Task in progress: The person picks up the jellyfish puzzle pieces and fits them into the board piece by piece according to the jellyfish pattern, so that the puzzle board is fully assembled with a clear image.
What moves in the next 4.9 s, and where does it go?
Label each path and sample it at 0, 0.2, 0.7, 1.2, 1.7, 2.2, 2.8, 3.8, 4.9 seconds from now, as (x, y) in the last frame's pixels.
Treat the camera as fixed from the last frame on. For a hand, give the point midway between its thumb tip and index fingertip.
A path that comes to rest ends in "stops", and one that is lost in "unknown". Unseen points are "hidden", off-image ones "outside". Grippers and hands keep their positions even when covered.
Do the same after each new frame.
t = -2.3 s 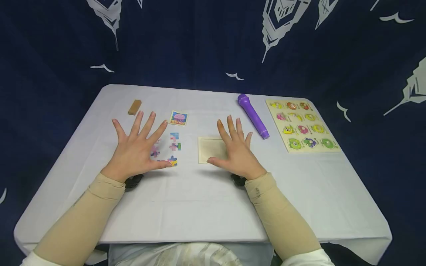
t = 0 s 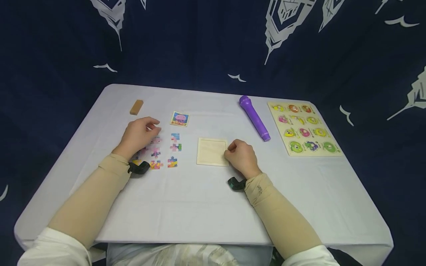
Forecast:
blue and pink corner puzzle piece: (175, 137) (175, 137) (175, 137) (175, 137) (175, 137) (175, 136) (176, 136) (207, 145) (216, 145)
left hand: (164, 127) (173, 130) (178, 135) (178, 135) (179, 136) (179, 135) (179, 135) (210, 141) (217, 147)

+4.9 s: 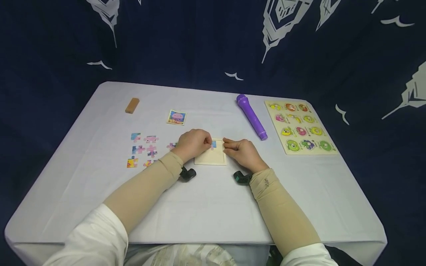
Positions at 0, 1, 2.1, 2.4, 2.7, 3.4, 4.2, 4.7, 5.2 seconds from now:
left hand: (215, 146) (220, 144) (149, 134) (151, 139) (151, 140) (151, 141) (152, 140) (152, 138) (152, 134)

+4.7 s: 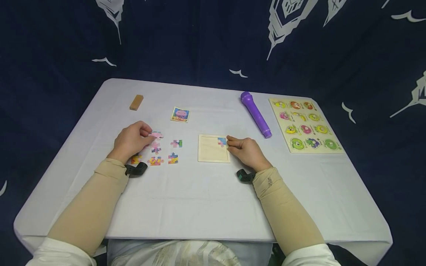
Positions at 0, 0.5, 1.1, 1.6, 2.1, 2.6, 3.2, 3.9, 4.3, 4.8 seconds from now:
pink puzzle piece with jellyfish eyes: (157, 135) (157, 133) (161, 132) (178, 134) (199, 139) (212, 140) stops
left hand: (156, 135) (156, 131) (160, 129) (178, 132) (199, 136) (214, 136) stops

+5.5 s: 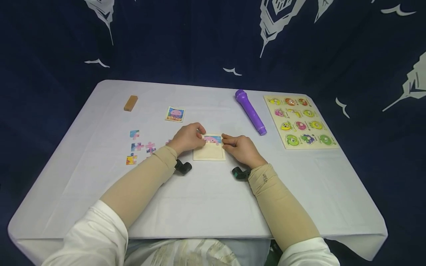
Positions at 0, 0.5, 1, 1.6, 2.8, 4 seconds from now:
light blue corner puzzle piece: (134, 134) (134, 134) (134, 134) (134, 134) (135, 133) (170, 134)
left hand: (209, 138) (186, 124) (134, 127) (138, 133) (135, 128) (172, 129)

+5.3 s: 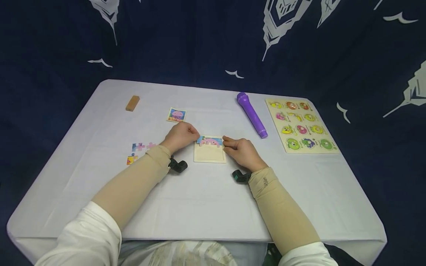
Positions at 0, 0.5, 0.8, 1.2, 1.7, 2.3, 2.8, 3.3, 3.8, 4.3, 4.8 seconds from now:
left hand: (202, 136) (204, 137) (204, 137) (205, 138) (206, 141) (170, 129) (174, 141) stops

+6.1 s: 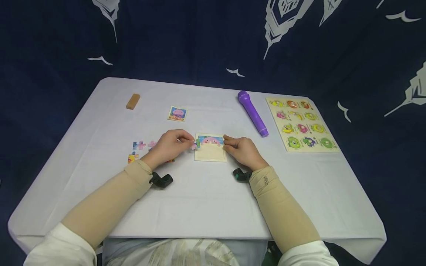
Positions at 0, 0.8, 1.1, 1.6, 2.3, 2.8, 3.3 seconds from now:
pink and green puzzle piece: (195, 145) (218, 148) stops
left hand: (198, 142) (221, 145) (222, 143) (221, 149) stops

